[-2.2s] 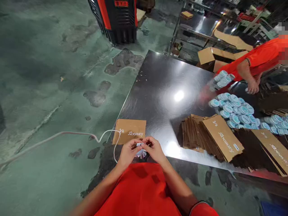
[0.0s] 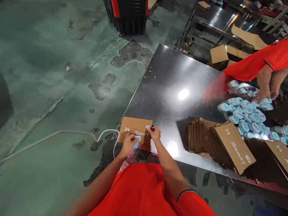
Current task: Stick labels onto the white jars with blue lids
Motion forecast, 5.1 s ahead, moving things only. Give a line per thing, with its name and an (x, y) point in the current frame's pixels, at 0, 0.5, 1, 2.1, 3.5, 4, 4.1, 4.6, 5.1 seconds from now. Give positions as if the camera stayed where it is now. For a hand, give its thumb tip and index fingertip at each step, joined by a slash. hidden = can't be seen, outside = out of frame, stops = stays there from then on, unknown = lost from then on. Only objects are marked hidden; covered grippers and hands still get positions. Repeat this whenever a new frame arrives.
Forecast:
flat brown Sbeauty carton: (135, 130) (143, 133) (245, 151) (241, 151) (241, 151) (241, 151) (241, 151) hidden hidden
flat brown Sbeauty carton: hidden hidden (143, 128) (143, 128) (143, 128) (155, 136) (176, 133) (232, 148) (232, 148)
blue label backing strip: (136, 142) (142, 146) (150, 152) (145, 145) (140, 140) (141, 148) (142, 151) (177, 176) outside
right hand: (149, 128)/(152, 129) (153, 131)/(155, 133) (267, 166)/(271, 174) (158, 124)/(158, 126) (157, 122)/(157, 123) (168, 130)/(169, 131) (200, 136)/(199, 135) (224, 187)/(214, 173) outside

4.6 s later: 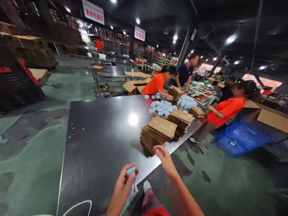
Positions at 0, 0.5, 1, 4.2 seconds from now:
blue label backing strip: (131, 174) (180, 170) outside outside
white barcode label strip: hidden hidden (241, 197) (202, 118)
left hand: (134, 172)/(135, 168) (186, 176)/(180, 162) (226, 200)/(221, 186) (200, 109)/(198, 110)
right hand: (156, 150)/(153, 149) (176, 179)/(176, 180) (273, 201)/(260, 198) (204, 121)/(205, 124)

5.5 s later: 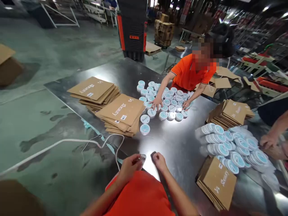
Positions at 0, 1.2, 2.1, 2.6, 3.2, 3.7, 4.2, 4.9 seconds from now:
white barcode label strip: (142, 158) (151, 160) hidden hidden hidden (135, 156) (138, 151) (141, 157)
white jar with blue lid: (154, 157) (169, 149) stops
white jar with blue lid: (145, 129) (145, 129) (145, 129) (145, 129) (145, 129) (145, 129) (151, 134) (153, 144)
left hand: (142, 160)/(143, 160) (153, 158)/(151, 159) (144, 163)/(144, 166) (143, 162)/(144, 166) (145, 162)/(145, 165) (138, 147)/(139, 146) (139, 146)/(141, 145) (146, 149)/(145, 152)
right hand: (153, 155)/(153, 157) (153, 158)/(153, 159) (156, 153)/(155, 156) (155, 152)/(154, 156) (156, 150)/(157, 148) (151, 137)/(154, 129) (152, 140)/(153, 136) (158, 146)/(158, 142)

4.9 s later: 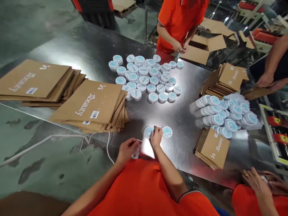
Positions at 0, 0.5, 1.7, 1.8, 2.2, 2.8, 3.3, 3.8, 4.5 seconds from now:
white barcode label strip: (136, 150) (140, 148) hidden hidden hidden hidden (132, 143) (132, 142) (136, 144)
white jar with blue lid: (153, 98) (153, 98) (153, 98) (153, 98) (153, 98) (153, 98) (154, 97) (146, 120) (149, 119)
left hand: (140, 142)/(140, 144) (143, 141)/(140, 147) (144, 145)/(145, 148) (144, 146)/(146, 148) (143, 146)/(145, 148) (146, 147)/(146, 149) (129, 136)/(132, 134) (132, 138)/(132, 138) (138, 137)/(137, 139)
right hand: (154, 131)/(154, 127) (145, 139)/(145, 141) (156, 134)/(155, 138) unknown

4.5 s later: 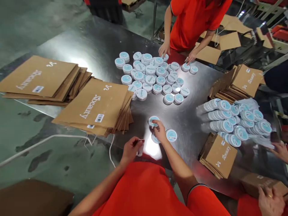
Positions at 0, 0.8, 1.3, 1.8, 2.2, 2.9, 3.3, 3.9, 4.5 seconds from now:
white barcode label strip: (140, 148) (139, 149) (138, 150) (139, 151) (142, 148) (144, 145) (149, 148) (148, 152) (148, 151)
white jar with blue lid: (168, 99) (168, 99) (168, 99) (168, 99) (169, 99) (167, 121) stops
left hand: (143, 141)/(141, 143) (149, 135)/(149, 136) (148, 136)/(150, 137) (148, 136)/(149, 138) (151, 134)/(152, 136) (147, 134)/(146, 134) (154, 139)/(149, 138) (162, 138)/(163, 138) (162, 137)/(164, 136)
right hand: (153, 128)/(151, 124) (158, 122)/(157, 126) (156, 124)/(156, 128) unknown

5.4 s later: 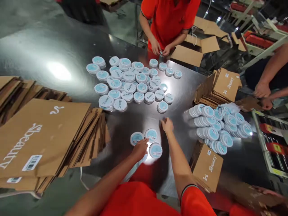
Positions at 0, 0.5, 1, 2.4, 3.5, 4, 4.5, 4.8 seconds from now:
white barcode label strip: (134, 169) (126, 168) (116, 180) outside (106, 215) (127, 190) hidden hidden
white jar with blue lid: (162, 107) (164, 120) (149, 138) hidden (151, 138) stops
left hand: (146, 152)/(148, 151) (135, 150)/(135, 150) (124, 167)/(125, 162) outside/(73, 208) outside/(112, 196) (127, 188)/(124, 196) (143, 158)/(141, 162) (145, 154)/(145, 157)
right hand: (162, 123)/(163, 119) (161, 124)/(166, 115) (140, 144)/(148, 136) (91, 187)/(103, 170) (107, 213)/(110, 212) (128, 190)/(131, 188) unknown

